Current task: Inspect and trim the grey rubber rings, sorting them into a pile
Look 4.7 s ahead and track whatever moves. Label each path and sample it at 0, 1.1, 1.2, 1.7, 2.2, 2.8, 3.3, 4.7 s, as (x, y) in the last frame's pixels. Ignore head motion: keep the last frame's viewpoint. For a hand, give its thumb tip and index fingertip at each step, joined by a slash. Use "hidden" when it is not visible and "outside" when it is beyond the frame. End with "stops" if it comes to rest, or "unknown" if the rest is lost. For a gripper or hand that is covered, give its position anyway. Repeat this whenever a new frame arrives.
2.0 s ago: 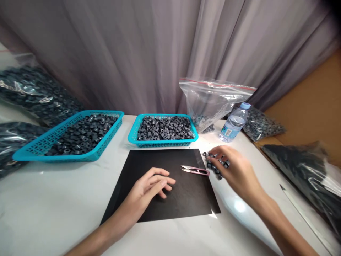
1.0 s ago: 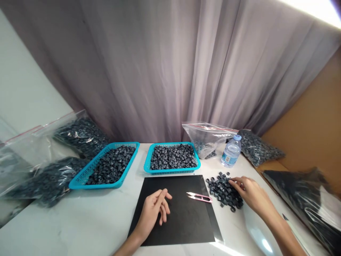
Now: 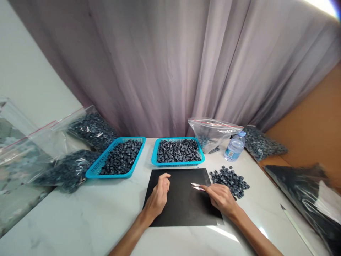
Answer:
handful of grey rubber rings: hidden hidden hidden hidden hidden (185, 163) (180, 182) (178, 183)
left hand: (166, 183)/(172, 178) (174, 152)/(178, 152) (186, 147)/(186, 143) (190, 153)/(189, 147) unknown
right hand: (211, 190)/(200, 186) (202, 186)/(199, 187) (202, 186)/(199, 187) (201, 186)/(199, 187) (201, 184)/(199, 188) (204, 183)/(199, 185) (192, 189)/(186, 183) (196, 173)/(193, 169)

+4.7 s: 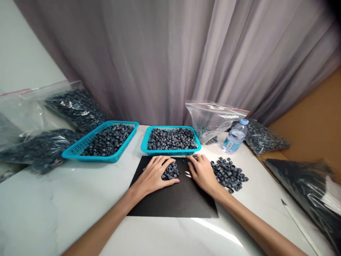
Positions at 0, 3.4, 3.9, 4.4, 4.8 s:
handful of grey rubber rings: hidden hidden (171, 141) (167, 126) (159, 150)
handful of grey rubber rings: hidden hidden (186, 139) (181, 144) (176, 149)
left hand: (177, 180)/(176, 162) (177, 143)/(175, 136) (176, 141)/(175, 136) (173, 124)/(171, 128) (164, 146)/(163, 152)

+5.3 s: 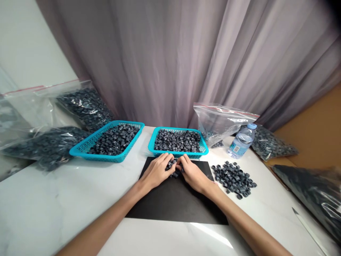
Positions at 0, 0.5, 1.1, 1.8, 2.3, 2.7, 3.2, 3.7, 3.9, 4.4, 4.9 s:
handful of grey rubber rings: hidden hidden hidden hidden (185, 142) (175, 125) (166, 131) hidden hidden hidden hidden
left hand: (174, 162)/(174, 163) (172, 163)/(174, 156) (174, 164)/(175, 156) (189, 141)/(186, 136) (190, 143)/(189, 139) (179, 129)/(178, 125) (177, 136)/(168, 127) (180, 138)/(174, 130) (182, 134)/(175, 125) (191, 182)/(192, 163) (188, 169)/(190, 163)
right hand: (179, 166)/(176, 166) (177, 165)/(177, 162) (180, 162)/(181, 160) (202, 145)/(199, 149) (202, 146)/(200, 150) (202, 145)/(200, 149) (201, 146)/(200, 151) (202, 145)/(200, 149) (200, 143)/(199, 145) (198, 164)/(192, 162) (195, 165)/(193, 162)

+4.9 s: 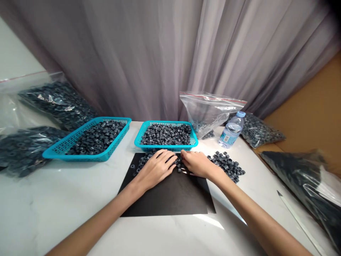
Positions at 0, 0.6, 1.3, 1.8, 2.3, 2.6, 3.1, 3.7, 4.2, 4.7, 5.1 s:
pink thread snips: (186, 171) (197, 177) (207, 191) stops
grey rubber ring: hidden hidden hidden hidden (169, 174) (168, 175) (167, 170) (173, 177) (175, 179) (175, 178) (174, 175)
left hand: (175, 164)/(178, 158) (166, 179)/(148, 155) (165, 173)/(152, 150) (168, 174)/(158, 156) (171, 179)/(171, 168) (170, 175)/(169, 174) (165, 170)/(168, 167) (173, 180)/(176, 173) (175, 180)/(180, 175) (174, 178)/(181, 175) (172, 174)/(179, 172)
right hand: (183, 160)/(182, 157) (199, 182)/(198, 176) (188, 169)/(190, 165) (184, 164)/(182, 160) (171, 173)/(173, 174) (167, 176)/(171, 176) (176, 169)/(178, 169) (180, 193)/(175, 190) (183, 182)/(179, 180) (187, 176)/(185, 175) (185, 177)/(184, 179)

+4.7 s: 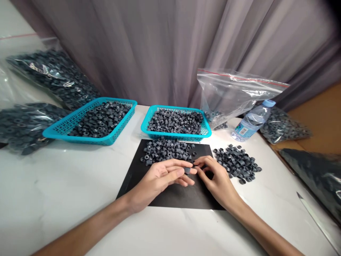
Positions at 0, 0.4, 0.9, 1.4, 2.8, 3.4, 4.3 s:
grey rubber ring: (187, 170) (186, 167) (181, 161) (176, 179) (182, 183) stops
grey rubber ring: hidden hidden (191, 171) (193, 171) (190, 183) stops
left hand: (186, 169)/(193, 167) (184, 165)/(191, 163) (180, 161)/(181, 163) (176, 182)/(181, 184) (183, 188)/(187, 182) (181, 169)/(182, 168) (183, 176)/(188, 175)
right hand: (197, 167)/(194, 166) (196, 169)/(194, 170) (195, 173)/(194, 174) (195, 176)/(195, 172) (200, 171)/(192, 158) (198, 173)/(195, 175) (196, 170)/(187, 161)

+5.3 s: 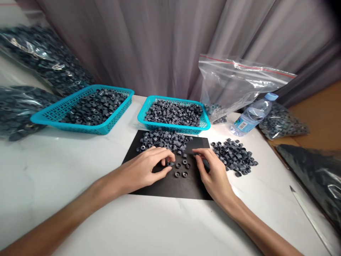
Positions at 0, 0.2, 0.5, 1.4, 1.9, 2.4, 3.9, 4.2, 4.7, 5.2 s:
grey rubber ring: (170, 164) (172, 165) (172, 167) (169, 172) (169, 172) (169, 172) hidden hidden hidden hidden
left hand: (171, 167)/(176, 163) (171, 167)/(178, 165) (172, 169)/(177, 168) (170, 175)/(173, 171) (172, 157)/(182, 152) (178, 154)/(180, 153) (186, 175)/(187, 171) (184, 175)/(186, 170) (184, 170)/(185, 164) (186, 173)/(186, 163)
right hand: (198, 157)/(193, 153) (197, 158)/(193, 154) (195, 160)/(192, 157) (194, 173)/(192, 171) (192, 164)/(181, 160) (193, 160)/(192, 159) (188, 171)/(187, 174) (190, 168)/(188, 172) (199, 158)/(199, 163) (196, 165)/(192, 168)

